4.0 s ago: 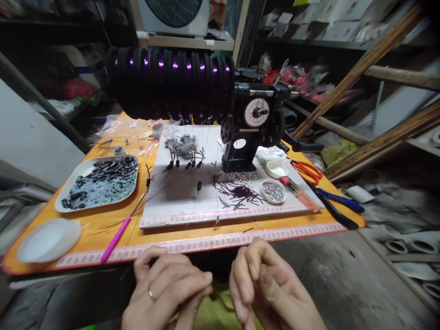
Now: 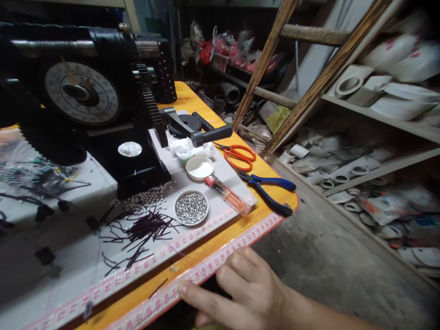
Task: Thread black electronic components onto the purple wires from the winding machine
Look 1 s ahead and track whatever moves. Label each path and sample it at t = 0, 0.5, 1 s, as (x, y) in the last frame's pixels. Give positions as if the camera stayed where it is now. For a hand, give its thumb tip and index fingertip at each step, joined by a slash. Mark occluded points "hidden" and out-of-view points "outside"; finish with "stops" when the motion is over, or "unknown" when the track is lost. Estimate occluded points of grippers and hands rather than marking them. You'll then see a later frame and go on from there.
right hand: (193, 322)/(182, 284) (199, 312)/(184, 281) (212, 293)/(187, 279)

